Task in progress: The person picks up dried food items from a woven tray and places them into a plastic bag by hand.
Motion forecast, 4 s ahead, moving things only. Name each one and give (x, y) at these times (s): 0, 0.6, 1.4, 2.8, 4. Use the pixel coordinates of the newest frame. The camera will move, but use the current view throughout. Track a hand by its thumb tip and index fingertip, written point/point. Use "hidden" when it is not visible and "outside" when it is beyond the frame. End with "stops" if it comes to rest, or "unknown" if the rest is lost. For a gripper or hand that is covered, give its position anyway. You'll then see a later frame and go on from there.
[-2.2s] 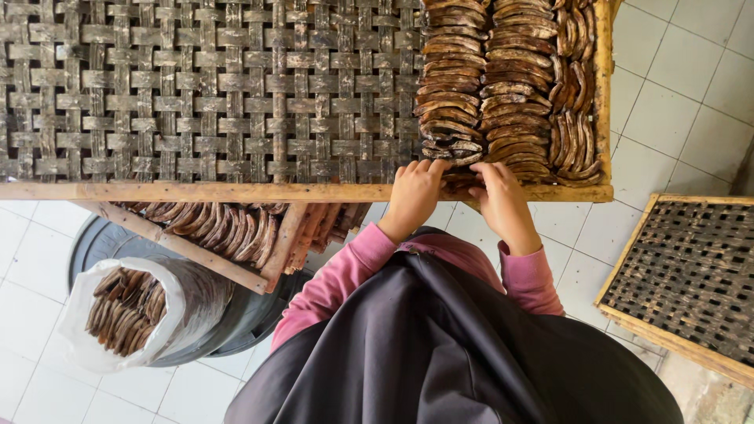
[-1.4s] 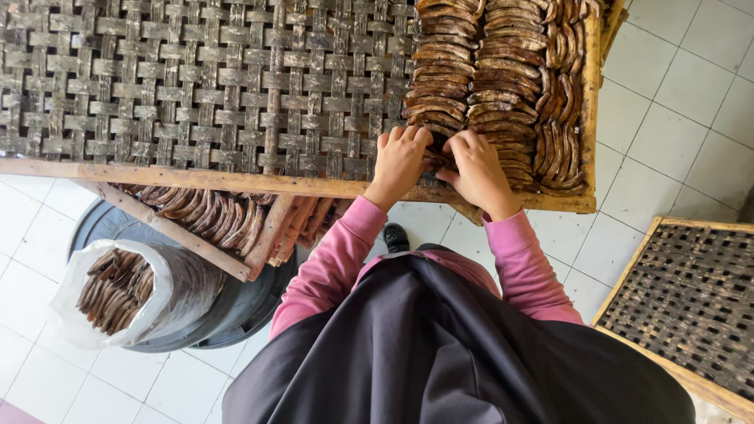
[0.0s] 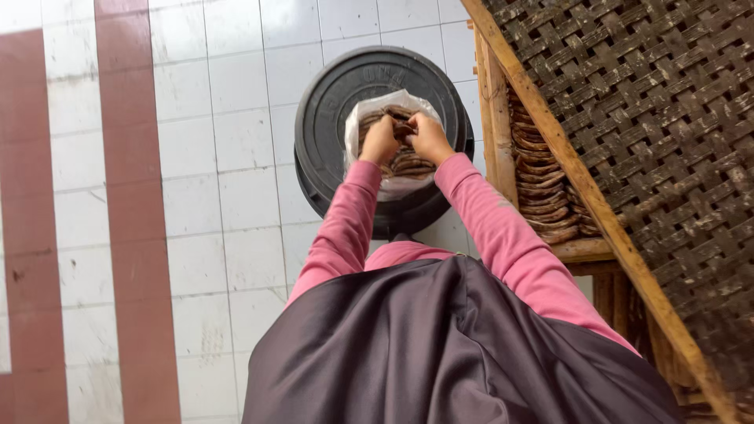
left hand: (399, 138)/(396, 124) (395, 134)/(399, 122) (392, 122)/(399, 117) (636, 221)/(648, 215) (750, 344)/outside
right hand: (408, 139)/(410, 125) (418, 134)/(418, 128) (414, 131)/(413, 120) (718, 248)/(727, 238) outside

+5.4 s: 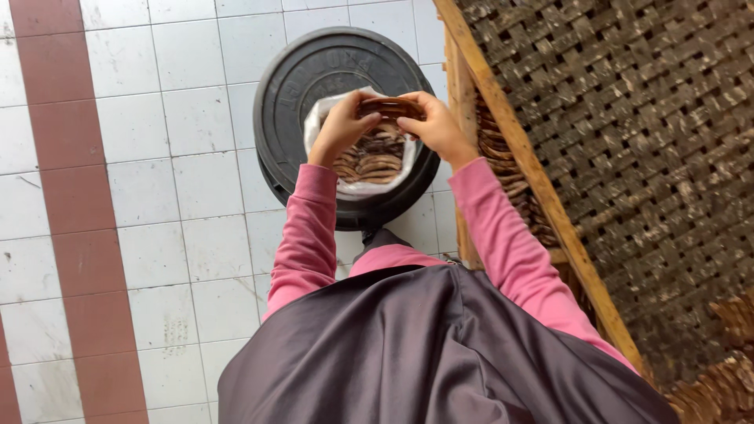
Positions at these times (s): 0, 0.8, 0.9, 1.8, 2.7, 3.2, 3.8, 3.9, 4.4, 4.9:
bunch of dried banana strips: (390, 108) (366, 114) (366, 117) hidden hidden hidden hidden hidden hidden hidden
bunch of dried banana strips: (741, 309) (741, 309) (741, 309) (741, 309) (741, 309) (747, 321) (729, 317) (737, 310) (578, 189) (421, 136)
left hand: (379, 117)/(375, 102) (364, 116)/(358, 119) (363, 117)/(359, 121) (383, 138)/(374, 110) (717, 286)/(743, 272) (720, 320)/(747, 302) (709, 306)/(732, 297) (713, 301)/(734, 293) (576, 188)/(583, 183) (432, 140)/(430, 127)
right hand: (400, 122)/(399, 104) (384, 121)/(381, 98) (384, 122)/(381, 102) (395, 137)/(388, 120) (748, 336)/outside (726, 334)/outside (734, 325)/(753, 316) (738, 319)/outside (592, 205)/(591, 192) (456, 137)/(453, 125)

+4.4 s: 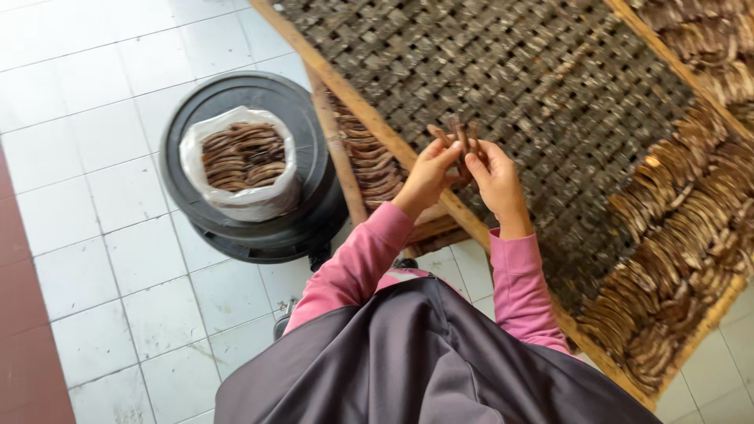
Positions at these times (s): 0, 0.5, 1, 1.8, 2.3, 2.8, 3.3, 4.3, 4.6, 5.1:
bunch of dried banana strips: (458, 146) (308, 118) (265, 77) (265, 80) (277, 87) (280, 105) (243, 110) (279, 109) (277, 105) (281, 101)
left hand: (457, 146)/(464, 141) (318, 120)/(315, 108) (268, 103)/(262, 81) (270, 107)/(258, 85) (266, 94)/(270, 88) (269, 112)/(273, 104) (253, 113)/(247, 102) (274, 118)/(275, 112) stops
right hand: (469, 157)/(467, 146) (335, 112)/(330, 101) (287, 107)/(282, 102) (281, 129)/(275, 112) (263, 151)/(279, 122) (268, 161)/(285, 131) (270, 127)/(266, 123) (280, 134)/(279, 128) (282, 141)/(281, 136) (267, 167)/(276, 146)

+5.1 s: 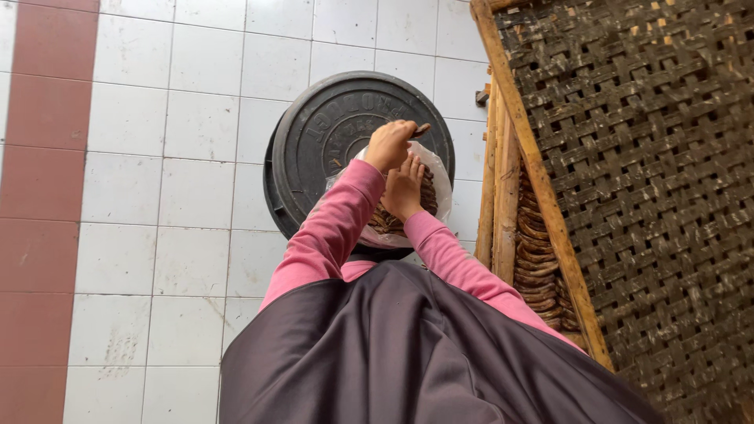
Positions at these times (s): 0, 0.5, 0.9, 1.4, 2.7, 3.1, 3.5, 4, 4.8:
bunch of dried banana strips: (418, 130) (386, 131) (388, 134) (345, 110) (366, 126) (363, 122) (385, 132) (380, 151) hidden
left hand: (409, 145)/(410, 134) (392, 133)/(395, 121) (394, 133)/(391, 120) (363, 119)/(360, 102) (362, 148)/(361, 134) (372, 147)/(357, 124) (390, 133)/(384, 120) (367, 151)/(365, 149) (369, 161)/(366, 160)
right hand: (381, 185)/(395, 168) (411, 159)/(406, 150) (406, 151)/(405, 140) (421, 139)/(419, 135) (383, 151)/(390, 153) (390, 144)/(394, 149) (399, 144)/(401, 135) (386, 156)/(385, 152) (415, 227)/(411, 212)

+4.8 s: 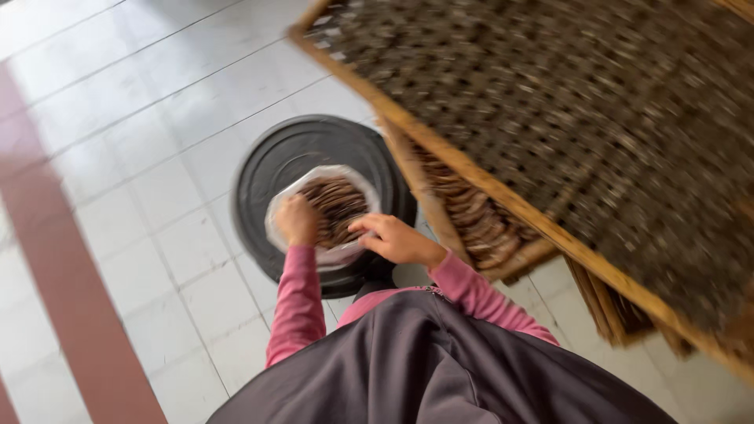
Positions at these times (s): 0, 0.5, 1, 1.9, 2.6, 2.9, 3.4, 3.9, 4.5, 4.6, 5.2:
bunch of dried banana strips: hidden outside outside outside outside outside (524, 173) (368, 211) (310, 190) (312, 193) (316, 193)
left hand: (302, 200)/(300, 201) (626, 207)/(637, 194) outside (726, 207)/outside (727, 201)/(749, 188) (741, 187)/(742, 155) (513, 159)/(518, 146) (383, 201)/(375, 197) (322, 198)/(305, 187) (327, 205)/(308, 191) (323, 209)/(310, 185)
right hand: (364, 241)/(353, 229) (696, 246)/(704, 233) outside (728, 215)/(742, 202) (740, 218)/outside (729, 202)/(732, 186) (528, 177)/(521, 158) (393, 197)/(388, 191) (351, 187)/(342, 184) (350, 187)/(341, 187) (340, 197)/(343, 194)

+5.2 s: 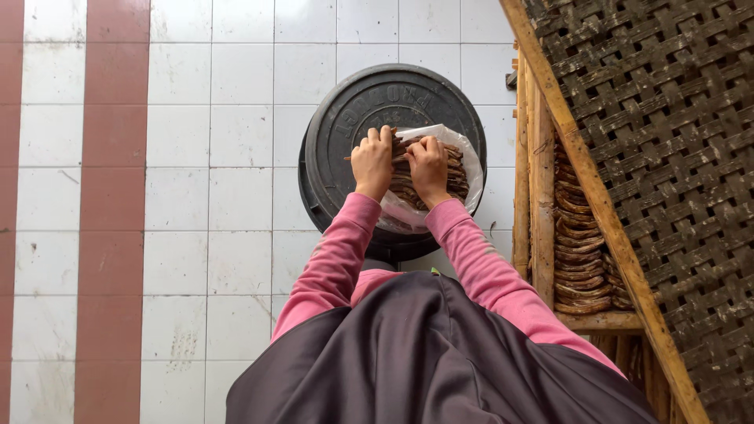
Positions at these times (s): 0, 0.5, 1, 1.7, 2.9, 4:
bunch of dried banana strips: (386, 139) (397, 146) (389, 146) (362, 140) (355, 143) (379, 137)
left hand: (383, 158)/(384, 128) (396, 164)/(388, 138) (392, 167)/(380, 144) (359, 123)/(369, 118) (354, 129)/(355, 123) (390, 161)/(372, 133)
right hand: (405, 155)/(409, 153) (418, 164)/(412, 159) (412, 188)/(407, 161) (404, 150)/(403, 142) (392, 142)/(395, 144) (400, 166)/(396, 162)

